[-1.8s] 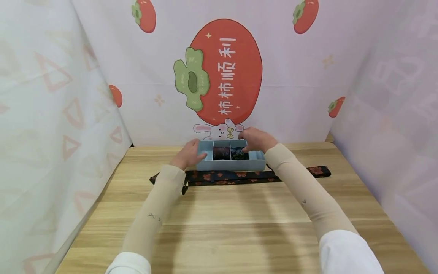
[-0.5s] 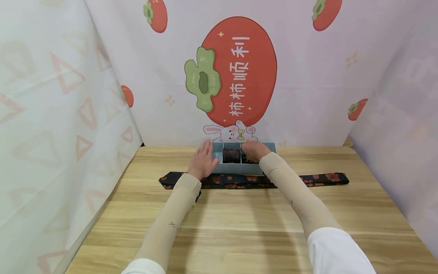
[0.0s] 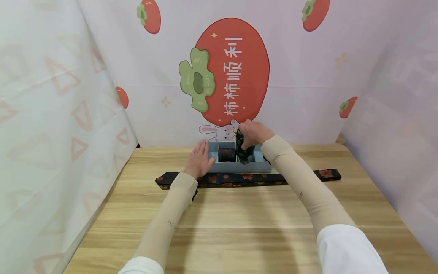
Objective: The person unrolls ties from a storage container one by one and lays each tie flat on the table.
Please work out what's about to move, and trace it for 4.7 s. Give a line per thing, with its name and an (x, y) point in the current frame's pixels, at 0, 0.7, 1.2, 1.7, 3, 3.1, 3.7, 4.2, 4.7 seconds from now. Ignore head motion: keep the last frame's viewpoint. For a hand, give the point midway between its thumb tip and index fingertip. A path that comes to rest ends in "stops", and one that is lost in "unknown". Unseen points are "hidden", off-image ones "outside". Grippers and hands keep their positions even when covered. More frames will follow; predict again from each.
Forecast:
navy tie with blue and yellow pattern: (244, 149) (238, 160) (234, 200) (230, 207) (237, 208) (238, 208) (239, 206) (244, 206) (246, 208)
right hand: (243, 143) (246, 151) (244, 194) (242, 203) (240, 199) (238, 200) (243, 203) (254, 199) (268, 200)

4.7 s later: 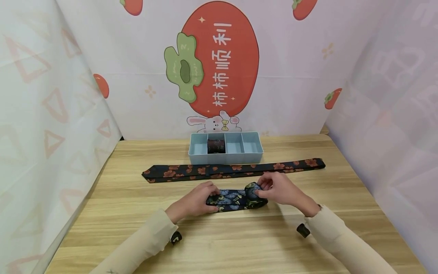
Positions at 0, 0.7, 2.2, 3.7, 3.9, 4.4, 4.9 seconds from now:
navy tie with blue and yellow pattern: (237, 199) (239, 199) (241, 199) (228, 199) (225, 200) (229, 199) (233, 198)
left hand: (220, 203) (218, 203) (218, 203) (201, 204) (198, 204) stops
right hand: (258, 191) (264, 190) (266, 193) (256, 192) (255, 193) (266, 191) (280, 190)

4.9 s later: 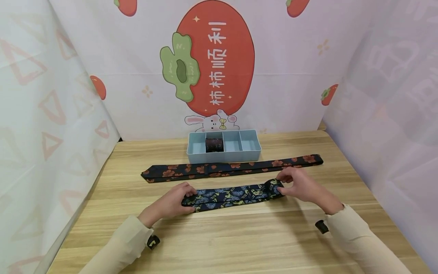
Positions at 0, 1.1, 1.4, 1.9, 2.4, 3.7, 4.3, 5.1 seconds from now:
navy tie with blue and yellow pattern: (231, 196) (228, 197) (227, 198) (221, 198) (225, 197) (220, 198) (221, 198) (227, 197)
left hand: (196, 203) (189, 203) (185, 203) (183, 203) (183, 204) (173, 204) (168, 205) (168, 205)
right hand: (278, 187) (271, 188) (273, 189) (262, 192) (272, 189) (270, 189) (276, 187) (294, 187)

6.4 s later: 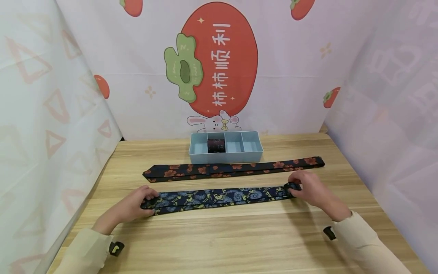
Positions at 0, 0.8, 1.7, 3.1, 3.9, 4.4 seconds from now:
navy tie with blue and yellow pattern: (220, 198) (221, 197) (227, 197) (234, 197) (232, 189) (233, 187)
left hand: (156, 206) (156, 207) (156, 207) (156, 207) (156, 199) (157, 190)
right hand: (290, 188) (289, 188) (308, 185) (331, 183) (328, 179) (325, 163)

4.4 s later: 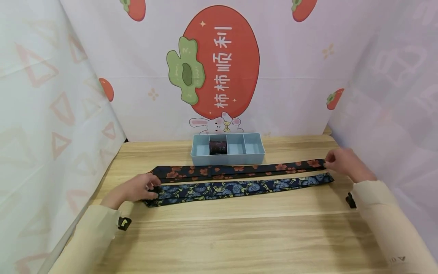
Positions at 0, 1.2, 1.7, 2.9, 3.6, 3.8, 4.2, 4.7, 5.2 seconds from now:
dark brown tie with small blue flowers: (218, 148) (217, 147) (215, 148) (217, 141) (229, 145) (231, 162) (237, 196) (235, 214) (248, 216)
left hand: (159, 192) (204, 144) stops
right hand: (328, 166) (218, 143) (215, 151) (213, 137) (224, 134) (233, 156) (244, 189) (242, 208) (254, 211)

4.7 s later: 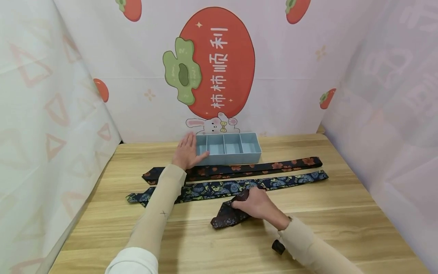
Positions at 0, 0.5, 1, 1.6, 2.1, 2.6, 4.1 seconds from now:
dark brown tie with small blue flowers: (233, 212) (245, 213) (250, 214) (251, 215) (248, 216) (252, 214) (260, 211)
left hand: (201, 144) (201, 144) (208, 145) (241, 212) (245, 220) (245, 219) (240, 219)
right hand: (240, 206) (251, 209) (268, 209) (257, 204) (251, 212) (261, 208) (279, 201)

